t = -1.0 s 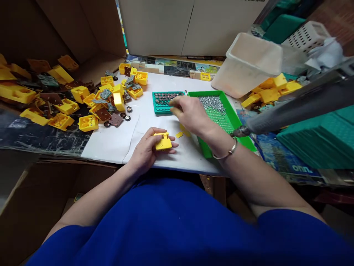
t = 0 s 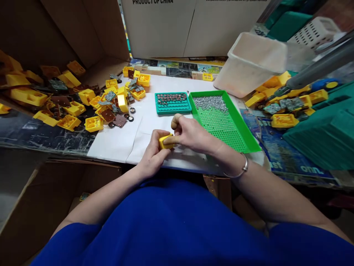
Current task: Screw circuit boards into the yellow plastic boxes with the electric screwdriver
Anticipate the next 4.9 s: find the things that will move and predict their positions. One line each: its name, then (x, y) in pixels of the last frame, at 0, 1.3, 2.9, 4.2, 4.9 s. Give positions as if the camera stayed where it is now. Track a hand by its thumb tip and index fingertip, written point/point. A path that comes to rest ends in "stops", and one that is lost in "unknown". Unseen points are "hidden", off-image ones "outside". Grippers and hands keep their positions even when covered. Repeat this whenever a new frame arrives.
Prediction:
grey electric screwdriver: (321, 68) (321, 68) (321, 68) outside (272, 93)
yellow plastic box: (165, 142) (169, 148) (184, 148) (190, 143) (189, 145)
left hand: (171, 149)/(167, 136) (173, 143)/(173, 139) (197, 145)/(190, 143) (196, 140)/(194, 137) (195, 141)/(195, 138)
right hand: (163, 141)/(171, 134) (178, 146)/(179, 140) (301, 125)/(269, 110) (340, 53)/(289, 85) (268, 86)/(218, 103)

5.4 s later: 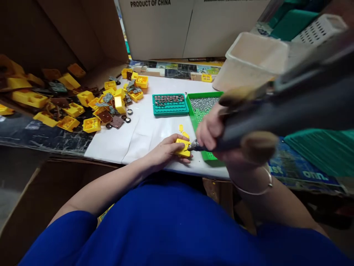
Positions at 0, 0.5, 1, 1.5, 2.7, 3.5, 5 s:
grey electric screwdriver: hidden (319, 95) (330, 90) (286, 89) stops
yellow plastic box: (141, 81) (141, 81) (139, 71) (128, 158) (147, 157) (159, 151) (155, 149)
small circuit board with wired buzzer: hidden hidden hidden (140, 146) (149, 140) hidden hidden
left hand: (188, 145)/(187, 141) (123, 130)/(123, 138) (139, 80)/(138, 73) (126, 167)/(132, 161) (146, 164)/(146, 148) (158, 161)/(157, 145) (163, 153)/(158, 141)
right hand: (256, 128)/(216, 116) (301, 79)/(292, 88) (278, 93)/(288, 86) (182, 129)/(179, 123) (164, 144)/(166, 144) (168, 144)/(164, 142) (172, 143)/(162, 136)

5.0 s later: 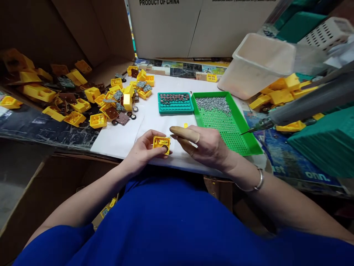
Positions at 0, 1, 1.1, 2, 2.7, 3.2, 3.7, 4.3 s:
grey electric screwdriver: (310, 105) (310, 105) (310, 105) (310, 105) (310, 105) (310, 105) (310, 105) outside
yellow plastic box: (161, 146) (167, 146) (168, 145) (168, 146) (169, 145) (170, 144) (175, 145) (191, 146)
small circuit board with wired buzzer: hidden (170, 147) (170, 146) (171, 156) (171, 145) (169, 143) (174, 146) (188, 147)
left hand: (170, 149)/(164, 138) (173, 144)/(172, 139) (171, 144)/(173, 139) (172, 148)/(174, 136) (166, 145)/(175, 138) (170, 146)/(176, 137) (174, 147)/(180, 138) (192, 146)/(195, 139)
right hand: (179, 140)/(170, 133) (173, 147)/(170, 146) (173, 146)/(170, 142) (182, 161)/(170, 160) (172, 142)/(167, 140) (168, 141)/(170, 144) unknown

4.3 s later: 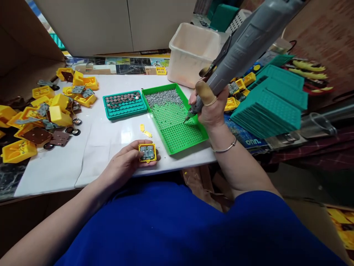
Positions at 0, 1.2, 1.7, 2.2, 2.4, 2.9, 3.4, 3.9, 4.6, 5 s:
grey electric screwdriver: (243, 52) (187, 85) (200, 83) (231, 110) stops
yellow plastic box: (147, 153) (148, 154) (148, 155) (108, 156) (108, 157) (107, 155) (111, 154) (110, 157) (105, 155) (112, 157)
left hand: (146, 154)/(151, 144) (146, 156)/(152, 145) (147, 156)/(151, 146) (108, 154)/(115, 148) (103, 153)/(113, 146) (111, 166)/(107, 145) (119, 162)/(110, 142) (110, 154)/(113, 146) (114, 159)/(107, 144) (119, 162)/(114, 149)
right hand: (196, 81)/(197, 85) (130, 118)/(144, 121) (152, 111)/(156, 119) (126, 124)/(118, 120) (118, 112)/(115, 116) (107, 121)/(106, 121) (109, 151)/(111, 150) (113, 123)/(110, 122) (105, 154)/(109, 155) (115, 155)/(119, 145)

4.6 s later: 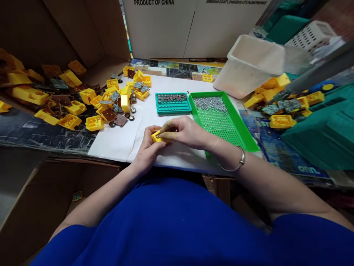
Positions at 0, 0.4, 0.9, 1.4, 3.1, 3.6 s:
grey electric screwdriver: (324, 68) (324, 68) (324, 68) (324, 68) (324, 68) outside
yellow plastic box: (158, 137) (163, 141) (153, 144) (157, 142) (182, 147) (192, 145)
left hand: (166, 142)/(160, 129) (168, 146)/(165, 134) (157, 140)/(159, 136) (159, 138)/(160, 134) (193, 145)/(188, 142) (206, 142)/(197, 144)
right hand: (160, 136)/(161, 138) (162, 141)/(168, 133) (179, 124)/(187, 127) (170, 131)/(167, 132) unknown

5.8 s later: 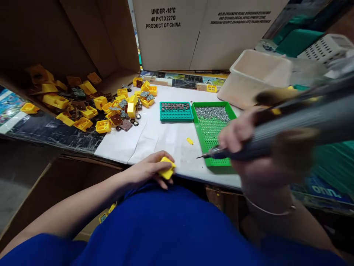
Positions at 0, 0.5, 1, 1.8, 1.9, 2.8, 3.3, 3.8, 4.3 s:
grey electric screwdriver: (293, 127) (293, 112) (293, 97) stops
yellow plastic box: hidden hidden (105, 72) (144, 131) (148, 137) (157, 151) (170, 149) (167, 145) (167, 159)
small circuit board with wired buzzer: hidden hidden (120, 86) (146, 122) (149, 126) (161, 136) (177, 137) (175, 132) hidden
left hand: (174, 165)/(172, 165) (132, 117)/(125, 111) (106, 69)/(101, 62) unknown

